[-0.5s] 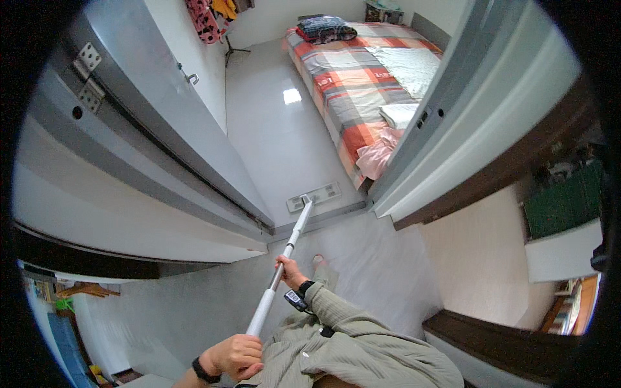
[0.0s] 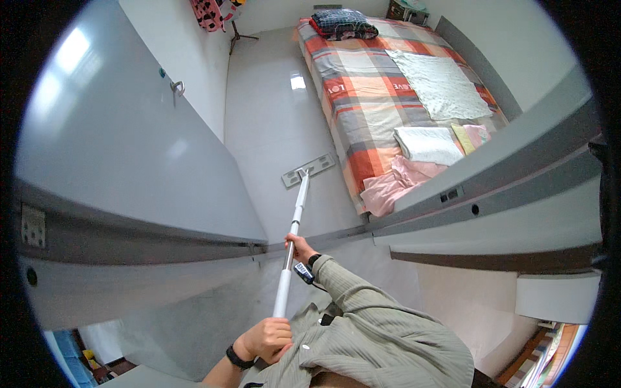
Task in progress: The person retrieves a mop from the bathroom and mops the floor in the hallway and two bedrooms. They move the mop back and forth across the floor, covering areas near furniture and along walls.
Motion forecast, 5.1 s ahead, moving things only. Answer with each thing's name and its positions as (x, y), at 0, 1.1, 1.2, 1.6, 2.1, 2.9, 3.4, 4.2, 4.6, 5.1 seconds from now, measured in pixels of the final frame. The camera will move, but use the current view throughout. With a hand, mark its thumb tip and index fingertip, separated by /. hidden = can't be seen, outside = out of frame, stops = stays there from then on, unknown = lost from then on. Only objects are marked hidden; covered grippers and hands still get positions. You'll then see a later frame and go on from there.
flat mop with white handle: (295, 225) (277, 56) (275, 47) (269, 25) (270, 8) outside outside (352, 0) outside outside
left hand: (291, 343)/(279, 345) (277, 53)/(271, 54) (274, 41)/(267, 42) (262, 14)/(258, 15) outside outside outside outside outside outside
right hand: (285, 234)/(286, 240) (274, 84)/(275, 86) (272, 74)/(273, 77) (267, 50)/(268, 51) (266, 27)/(266, 28) outside/(270, 1) (326, 1)/(324, 2) (353, 12)/(356, 16) (332, 7)/(333, 9) (284, 4)/(284, 6)

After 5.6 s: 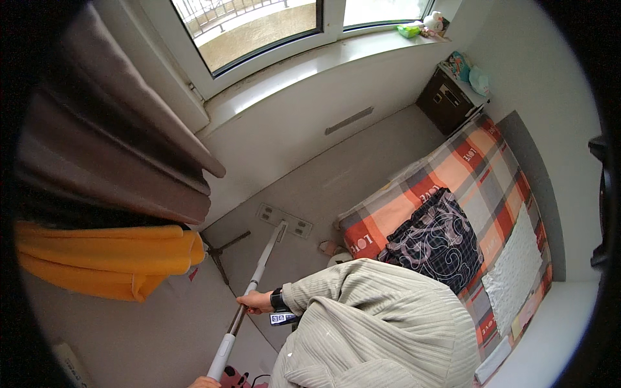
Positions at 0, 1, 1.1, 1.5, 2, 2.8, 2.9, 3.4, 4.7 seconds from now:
flat mop with white handle: (253, 284) (424, 130) (421, 135) (383, 155) (291, 222) (257, 308) (260, 324) (272, 330) outside
left hand: outside (404, 133)/(402, 146) (397, 141)/(396, 155) (307, 152)/(315, 175) (175, 279)/(194, 303) outside outside outside unknown
right hand: (235, 300)/(243, 308) (416, 144)/(414, 150) (412, 150)/(413, 157) (361, 173)/(361, 181) (270, 234)/(272, 245) (245, 316)/(254, 325) (249, 337)/(258, 342) (269, 333)/(280, 338) outside

